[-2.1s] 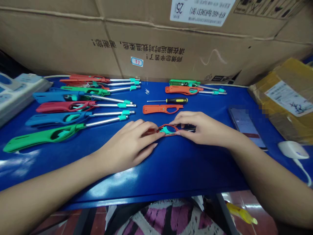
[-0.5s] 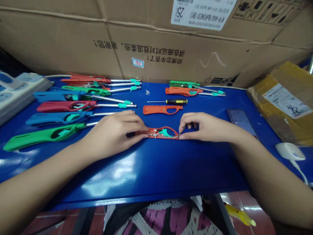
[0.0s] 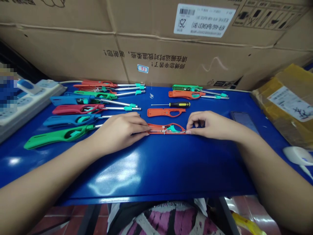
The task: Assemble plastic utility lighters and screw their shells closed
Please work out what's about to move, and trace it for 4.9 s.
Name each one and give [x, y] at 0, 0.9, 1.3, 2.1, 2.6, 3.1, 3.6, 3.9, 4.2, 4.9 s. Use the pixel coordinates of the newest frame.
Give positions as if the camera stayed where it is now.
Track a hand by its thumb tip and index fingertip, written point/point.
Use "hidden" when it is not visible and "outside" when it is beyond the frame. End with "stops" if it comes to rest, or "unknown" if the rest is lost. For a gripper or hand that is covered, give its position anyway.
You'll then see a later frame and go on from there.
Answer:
orange utility lighter body: [166, 130] [169, 132] [170, 134] [171, 134] [172, 134] [169, 133] [168, 130] [167, 130] [168, 126] [165, 126]
orange lighter shell cover: [166, 112] [170, 114] [165, 127] [166, 132] [167, 132] [164, 131] [164, 129] [163, 129] [164, 126] [159, 125]
left hand: [148, 134]/[151, 131] [152, 135]/[158, 128] [154, 137]/[160, 124] [158, 140]/[162, 129] [157, 141]/[162, 130] [154, 138]/[158, 129] [155, 136]/[157, 130] [154, 134]/[155, 130] [150, 131]/[151, 125] [159, 134]/[161, 122]
right hand: [187, 133]/[188, 132] [186, 112]/[187, 114] [176, 126]/[174, 120] [175, 137]/[172, 128] [177, 138]/[173, 128] [174, 136]/[170, 126] [173, 132]/[174, 130] [173, 132]/[174, 130] [177, 129]/[181, 127] [172, 129]/[164, 122]

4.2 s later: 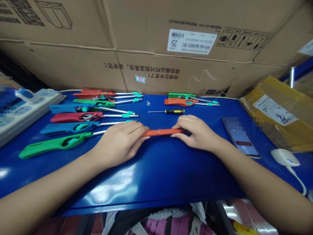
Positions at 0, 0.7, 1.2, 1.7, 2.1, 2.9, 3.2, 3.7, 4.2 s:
orange utility lighter body: [164, 133] [161, 132] [159, 137] [155, 135] [160, 130] [153, 125] [157, 130] [157, 132] [156, 132]
orange lighter shell cover: [160, 132] [156, 132] [155, 137] [152, 134] [156, 129] [146, 125] [149, 130] [151, 132] [149, 133]
left hand: [147, 137]/[148, 131] [155, 139]/[157, 128] [155, 144]/[161, 136] [152, 141]/[158, 132] [148, 134]/[155, 128] [142, 133]/[147, 128] [150, 138]/[150, 135] [152, 140]/[152, 139] [153, 135]/[150, 144]
right hand: [173, 135]/[176, 133] [167, 135]/[161, 128] [167, 138]/[159, 135] [161, 138]/[159, 133] [173, 133]/[174, 132] [193, 120]/[189, 117] [180, 127]/[177, 126] [177, 132]/[174, 133] [179, 132]/[171, 129]

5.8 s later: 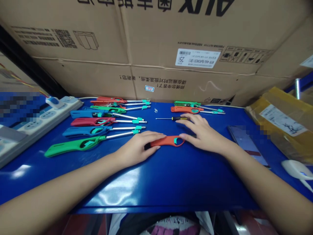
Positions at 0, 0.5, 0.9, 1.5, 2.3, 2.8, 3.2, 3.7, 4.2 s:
orange utility lighter body: [171, 141] [174, 142] [175, 142] [183, 151] stops
orange lighter shell cover: [166, 140] [170, 142] [170, 141] [178, 151] stops
black and yellow screwdriver: [175, 119] [174, 120] [174, 120] [188, 109] [183, 127] [183, 125] [181, 124] stops
tiny silver screw: hidden hidden hidden [158, 117] [159, 139] [155, 133] [156, 130] stops
left hand: [160, 147]/[167, 137] [158, 151]/[163, 140] [159, 148]/[163, 139] [164, 158]/[170, 147] [162, 143]/[162, 141] [157, 131]/[156, 128] [153, 130]/[153, 126] stops
right hand: [180, 136]/[176, 123] [179, 122]/[175, 119] [179, 122]/[174, 119] [199, 104]/[198, 103] [188, 114]/[190, 120] [191, 114]/[192, 118] [189, 116]/[191, 118] [187, 117]/[189, 119] [187, 116]/[189, 119]

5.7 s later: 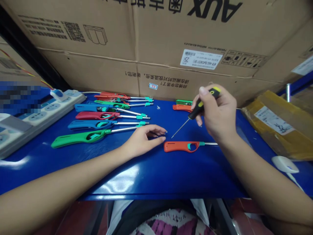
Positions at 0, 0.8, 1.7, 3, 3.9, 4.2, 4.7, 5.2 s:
orange utility lighter body: [185, 146] [184, 146] [182, 147] [181, 146] [179, 147] [180, 146] [180, 146] [178, 147]
black and yellow screwdriver: [195, 113] [182, 129] [180, 131] [173, 128] [179, 126] [175, 131] [175, 131] [175, 127]
tiny silver screw: [172, 137] [168, 144] [167, 144] [167, 141] hidden hidden hidden hidden
left hand: [167, 140]/[167, 133] [168, 153]/[173, 144] [168, 152]/[172, 144] [170, 152]/[171, 143] [171, 152]/[173, 145] [171, 152]/[171, 146] [172, 152]/[173, 143] [170, 151]/[172, 144]
right hand: [200, 88]/[201, 100] [181, 112]/[184, 122] [177, 118]/[180, 123] [169, 127]/[163, 120] [164, 129]/[168, 128] [174, 128]/[165, 129] [175, 124]/[173, 129] [166, 131]/[168, 130]

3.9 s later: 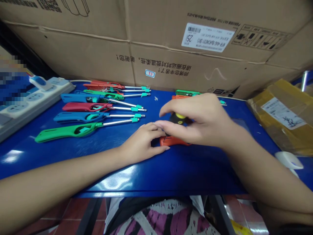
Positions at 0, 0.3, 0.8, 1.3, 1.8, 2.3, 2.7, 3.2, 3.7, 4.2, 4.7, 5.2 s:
black and yellow screwdriver: [176, 120] [171, 126] [170, 126] [172, 121] [172, 122] [168, 129] [170, 124] [170, 125] [170, 124] [173, 121] [172, 119] [170, 126]
right hand: [157, 124]/[163, 123] [168, 123]/[159, 123] [171, 117]/[169, 123] [159, 126]/[163, 124] [163, 127]/[164, 125] [168, 130]/[155, 125] [168, 129]/[152, 117] [171, 129]/[163, 130] [165, 128]/[162, 121] [162, 129]/[172, 123] [168, 122]/[168, 119] [171, 127]/[153, 113]

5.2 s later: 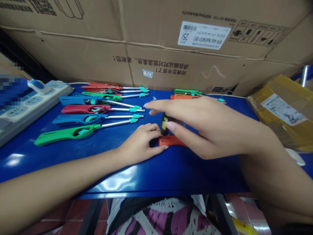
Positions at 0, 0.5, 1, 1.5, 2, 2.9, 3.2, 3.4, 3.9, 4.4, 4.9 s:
orange utility lighter body: [173, 142] [172, 142] [171, 142] [171, 144] [171, 142] [168, 143] [170, 142] [170, 142] [173, 141] [167, 144] [170, 143]
orange lighter shell cover: [171, 141] [170, 141] [169, 142] [169, 143] [169, 141] [166, 142] [168, 141] [168, 142] [171, 141] [165, 143] [168, 142]
black and yellow screwdriver: [165, 126] [166, 124] [166, 123] [168, 124] [166, 127] [167, 131] [168, 132] [168, 129] [169, 122] [167, 126] [166, 124]
right hand: [167, 127]/[149, 113] [168, 128]/[159, 125] [159, 125]/[159, 120] [157, 132]/[166, 123] [169, 130]/[153, 125] [162, 130]/[157, 128] [164, 128]/[163, 126] [161, 129]/[160, 128] [162, 127]/[165, 124] [156, 130]/[164, 126] [156, 132]/[163, 125]

